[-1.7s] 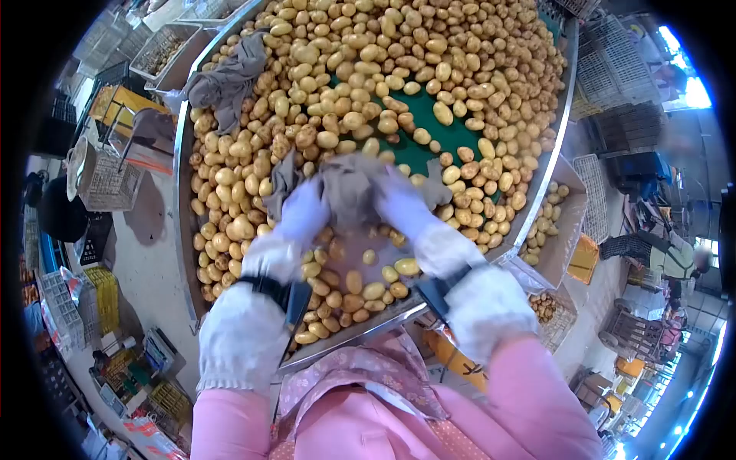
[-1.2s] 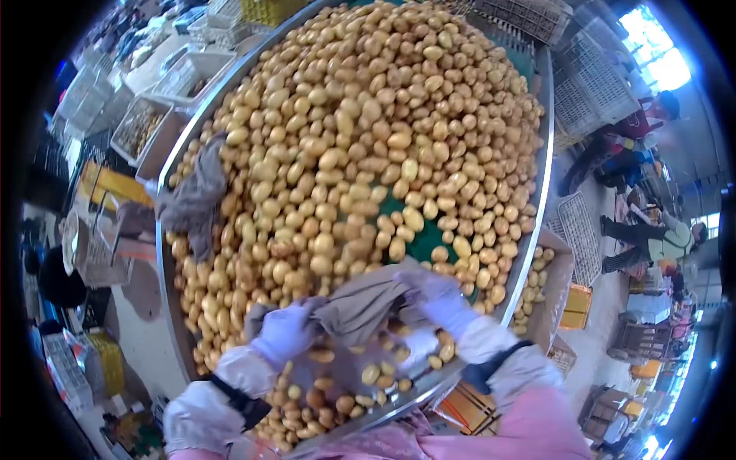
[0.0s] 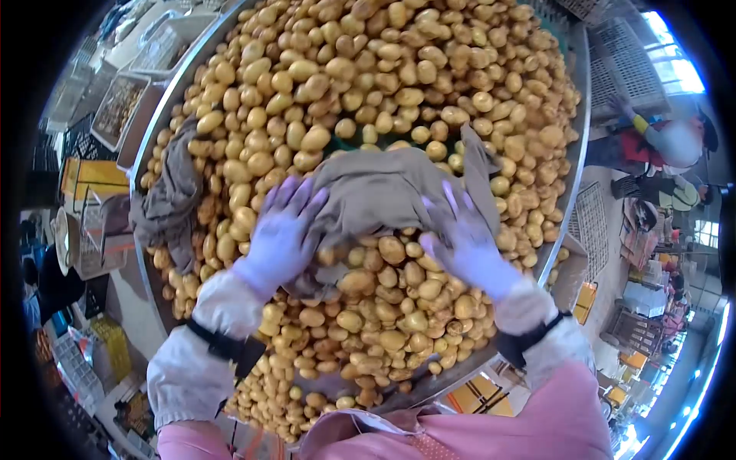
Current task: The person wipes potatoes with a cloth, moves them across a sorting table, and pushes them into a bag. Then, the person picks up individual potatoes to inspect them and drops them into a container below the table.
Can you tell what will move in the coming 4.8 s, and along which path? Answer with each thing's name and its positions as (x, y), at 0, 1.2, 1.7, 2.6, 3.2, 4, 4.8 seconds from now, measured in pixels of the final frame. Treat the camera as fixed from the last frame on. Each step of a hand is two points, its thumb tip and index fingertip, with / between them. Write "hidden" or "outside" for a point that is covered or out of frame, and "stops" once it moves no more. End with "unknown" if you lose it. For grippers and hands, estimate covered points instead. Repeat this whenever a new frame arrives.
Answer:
grey-brown cloth: (377, 193) (328, 282) (316, 308) (316, 248) (350, 327) (350, 403) (216, 265)
pile of yellow potatoes: (368, 195) (341, 272) (326, 256) (324, 239) (338, 262) (324, 262) (267, 248)
left hand: (319, 231)/(325, 193) (315, 333)/(309, 316) (245, 318)/(242, 300) (304, 280)/(303, 253) (331, 347)/(332, 325) (324, 409)/(324, 394) (211, 302)/(199, 287)
right hand: (424, 242)/(427, 199) (358, 334)/(358, 316) (391, 282)/(383, 263) (347, 277)/(345, 251) (368, 337)/(358, 319) (372, 402)/(356, 393) (226, 280)/(209, 252)

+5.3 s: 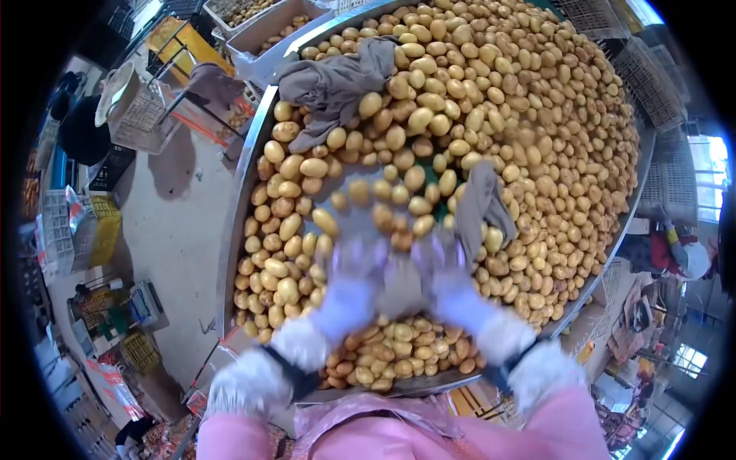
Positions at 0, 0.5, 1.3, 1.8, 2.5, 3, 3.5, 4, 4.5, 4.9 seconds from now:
grey-brown cloth: (403, 276) (405, 331) (421, 281) (419, 275) (483, 258) (431, 323) (430, 340) (552, 258) (479, 265) (460, 308)
pile of yellow potatoes: (437, 184) (426, 224) (418, 239) (404, 220) (466, 211) (463, 217) (473, 218) (514, 210) (486, 198) (460, 193)
left hand: (378, 280)/(386, 249) (379, 332)/(389, 317) (398, 293)/(404, 272) (390, 293)/(389, 283) (461, 255)/(478, 235) (408, 322)/(419, 300) (415, 343)/(424, 327) (556, 300)/(561, 289) (457, 327)/(466, 315) (422, 373)/(426, 366)
right hand: (425, 276)/(412, 239) (423, 332)/(428, 303) (429, 300)/(431, 267) (437, 293)/(442, 261) (486, 265)/(500, 243) (446, 318)/(451, 290) (444, 341)/(445, 319) (594, 259)/(605, 239) (500, 263)/(506, 248) (462, 328)/(461, 308)

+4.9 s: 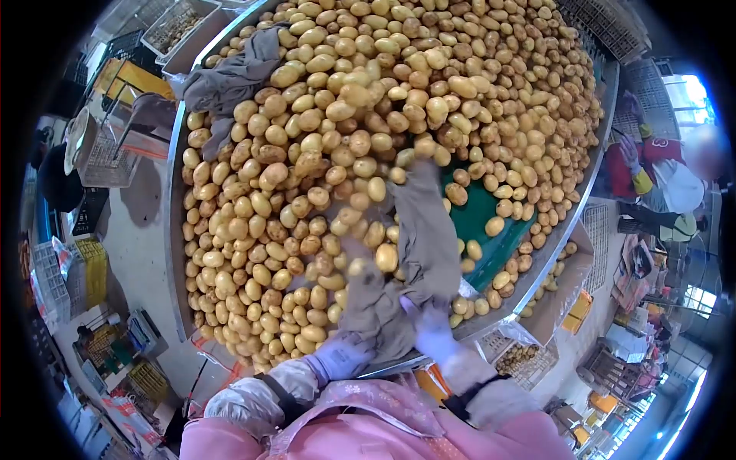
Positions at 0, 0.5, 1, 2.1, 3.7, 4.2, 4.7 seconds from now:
grey-brown cloth: (403, 276) (380, 323) (325, 283) (356, 212) (346, 317) (532, 157) (515, 207)
pile of yellow potatoes: (362, 149) (347, 185) (347, 185) (361, 116) (330, 215) (296, 274) (288, 265)
left hand: (371, 352)/(375, 344) (333, 380)/(332, 366) (255, 295)/(259, 269) (326, 247)/(324, 228) (318, 358)/(314, 342) (228, 388)/(227, 377) (249, 361)/(238, 344)
right hand: (410, 298)/(405, 275) (422, 334)/(425, 318) (431, 247)/(419, 218) (368, 235)/(367, 209) (377, 319)/(387, 307) (638, 205)/(644, 191) (296, 381)/(280, 369)

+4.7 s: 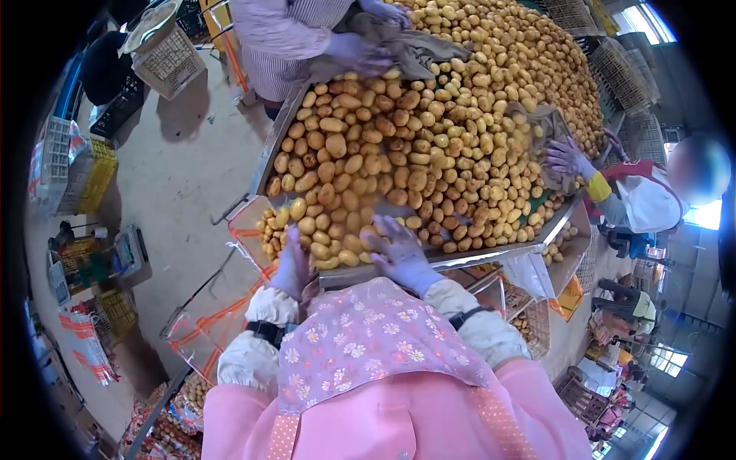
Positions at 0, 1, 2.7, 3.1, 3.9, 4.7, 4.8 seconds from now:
pile of yellow potatoes: (403, 149) (391, 143) (431, 160) (417, 165) (425, 151) (425, 157) (431, 156)
left hand: (306, 248)/(298, 229) (366, 216)/(353, 188) (369, 261)/(384, 250) (321, 183)/(326, 173) (366, 256)/(380, 241) (356, 226)/(366, 204) (364, 250)/(378, 231)
right hand: (381, 252)/(373, 232) (413, 157)/(407, 136) (471, 286)/(473, 279) (417, 238)/(417, 230) (395, 226)/(394, 198) (519, 227)/(540, 227) (454, 216)/(470, 203)

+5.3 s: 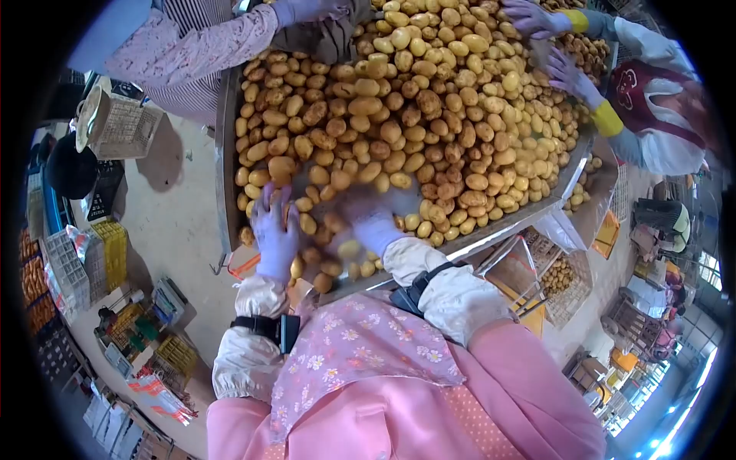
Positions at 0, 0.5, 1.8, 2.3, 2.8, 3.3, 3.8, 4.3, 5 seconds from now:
pile of yellow potatoes: (391, 132) (386, 128) (384, 146) (389, 145) (380, 133) (380, 138) (376, 145) (378, 156) (386, 153)
left hand: (291, 212)/(286, 189) (351, 262)/(353, 242) (291, 226)/(291, 207) (395, 263)/(405, 239) (324, 257)/(325, 235) (324, 235)/(317, 203) (285, 250)/(281, 233) (314, 259)/(315, 239) (387, 296)/(396, 268)
right hand: (350, 216)/(347, 204) (382, 227)/(379, 201) (372, 227)/(370, 213) (491, 278)/(500, 264) (371, 238)/(360, 208) (407, 223)/(402, 191) (370, 202)/(364, 190) (492, 270)/(497, 257) (417, 259)/(416, 245)

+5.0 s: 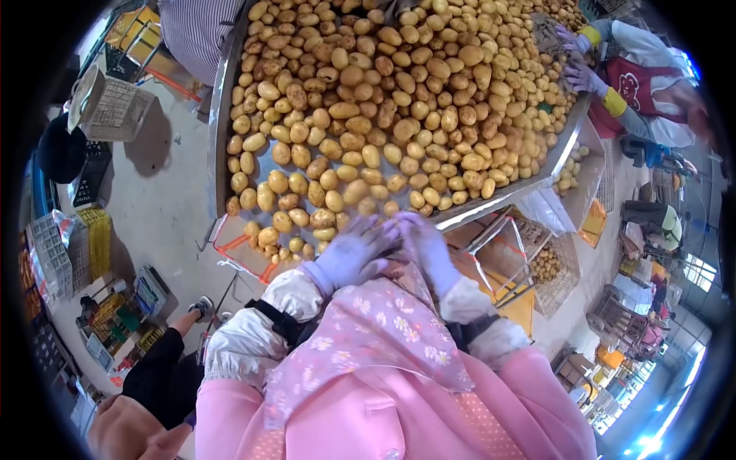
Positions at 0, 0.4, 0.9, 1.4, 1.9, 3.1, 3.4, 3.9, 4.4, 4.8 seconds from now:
pile of yellow potatoes: (379, 121) (374, 119) (378, 111) (380, 110) (380, 110) (380, 110) (380, 110) (368, 108) (385, 110) (385, 119)
yellow potato: hidden hidden hidden (322, 169) (356, 202) (347, 216) (429, 185) hidden hidden hidden
yellow potato: hidden hidden hidden hidden hidden hidden hidden hidden (327, 204) (475, 240)
left hand: (379, 261)/(388, 232) (326, 258)/(331, 236) (280, 214)/(279, 213) (324, 163)/(325, 150) (347, 205)/(348, 191) (326, 203)/(342, 199) (383, 237)/(393, 211) (291, 227)/(287, 211) (321, 191)/(338, 193) (331, 243)/(346, 224)
right hand: (410, 225)/(409, 212) (430, 196)/(443, 170) (359, 141)/(382, 103) (358, 182)/(359, 162) (353, 221)/(360, 176) (342, 229)/(344, 191) (413, 183)/(411, 179) (381, 206)/(365, 185) (384, 222)/(392, 189) (481, 212)/(468, 225)

